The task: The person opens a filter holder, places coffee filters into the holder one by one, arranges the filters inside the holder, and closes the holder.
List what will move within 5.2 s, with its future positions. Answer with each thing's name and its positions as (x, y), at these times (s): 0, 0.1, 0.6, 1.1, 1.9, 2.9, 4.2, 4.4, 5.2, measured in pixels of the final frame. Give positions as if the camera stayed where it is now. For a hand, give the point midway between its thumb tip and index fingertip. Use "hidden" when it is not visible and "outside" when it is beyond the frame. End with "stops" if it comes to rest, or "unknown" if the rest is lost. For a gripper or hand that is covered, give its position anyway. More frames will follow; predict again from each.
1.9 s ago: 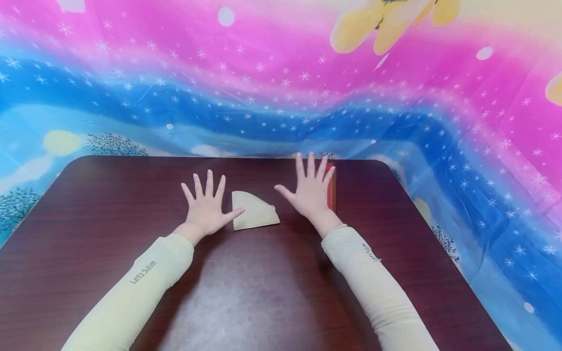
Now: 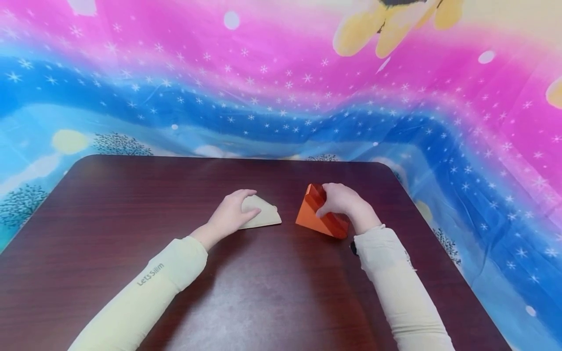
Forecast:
orange filter holder with translucent hinged lid: (318, 214) (316, 217) (298, 228) (283, 227) (273, 226) (260, 217) (253, 217) (250, 216) (240, 216)
left hand: (260, 201) (263, 203) (276, 216) (274, 221) (268, 219) (256, 210) (243, 209) (240, 210) (230, 211)
right hand: (321, 207) (319, 211) (300, 225) (284, 223) (273, 221) (262, 212) (271, 205) stops

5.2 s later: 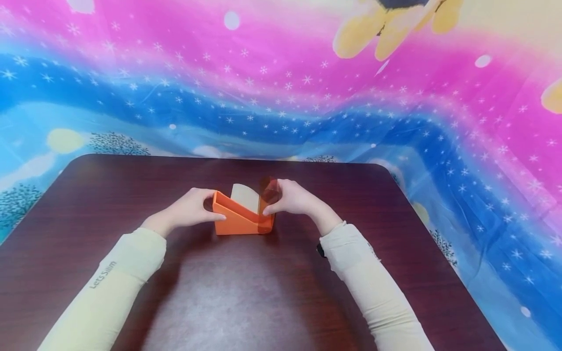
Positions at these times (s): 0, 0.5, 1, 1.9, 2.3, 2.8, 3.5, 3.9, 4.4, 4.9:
orange filter holder with translucent hinged lid: (240, 217) (236, 217) (233, 215) (232, 214) (232, 214) (232, 214) (230, 215) (230, 213) (230, 212) (232, 209)
stack of paper coffee filters: (247, 198) (247, 198) (247, 198) (247, 198) (247, 198) (247, 198) (261, 197) (299, 201) (306, 206) (306, 209)
left hand: (229, 212) (225, 211) (220, 209) stops
right hand: (266, 204) (265, 204) (267, 202) (281, 206) (284, 208) (285, 212) (292, 213) (321, 212) (332, 217) (331, 216)

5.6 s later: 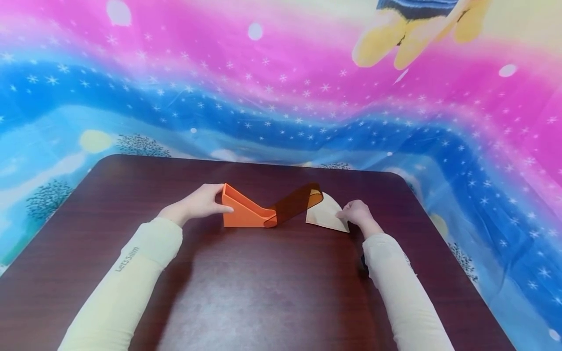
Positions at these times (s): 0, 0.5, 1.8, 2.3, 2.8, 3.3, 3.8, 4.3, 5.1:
brown paper coffee filter: (328, 212) (333, 209) (333, 158) (313, 162) (296, 167) (283, 175) (273, 182) (266, 186) (259, 190)
right hand: (345, 216) (352, 211) (355, 162) (335, 163) (315, 167) (301, 174) (292, 181) (285, 187) (281, 192)

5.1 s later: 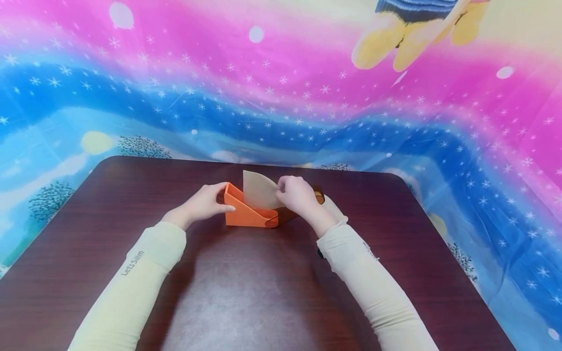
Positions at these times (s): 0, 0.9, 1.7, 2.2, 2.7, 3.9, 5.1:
brown paper coffee filter: (260, 191) (254, 198) (249, 198) (247, 198) (253, 201) stops
right hand: (281, 193) (273, 202) (268, 207) (265, 207) (271, 186) (340, 216) (342, 216)

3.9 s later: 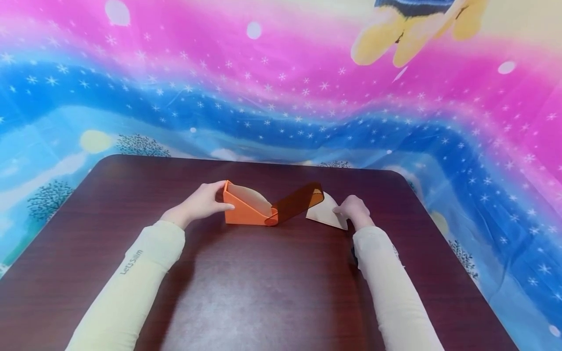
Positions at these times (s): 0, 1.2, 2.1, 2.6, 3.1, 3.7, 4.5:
brown paper coffee filter: hidden (328, 209) (340, 192) (342, 176) (335, 163) (321, 155) (301, 157)
right hand: (340, 214) (342, 214) (355, 193) (360, 179) (355, 166) (344, 156) (322, 158)

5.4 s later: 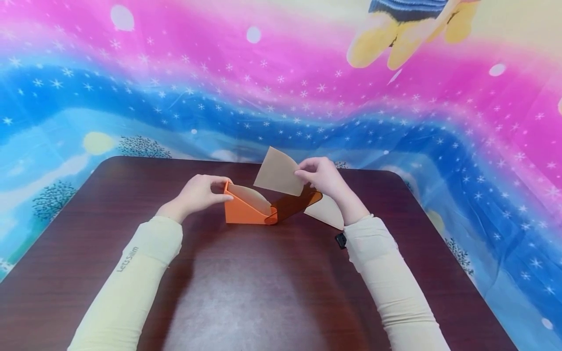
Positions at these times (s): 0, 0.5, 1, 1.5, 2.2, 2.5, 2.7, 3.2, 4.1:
brown paper coffee filter: (279, 174) (274, 178) (269, 181) (266, 185) (262, 190) (258, 193) (257, 194) (254, 196) (250, 199)
right hand: (297, 173) (292, 177) (287, 181) (284, 185) (278, 189) (273, 191) (272, 193) (268, 197) (263, 201)

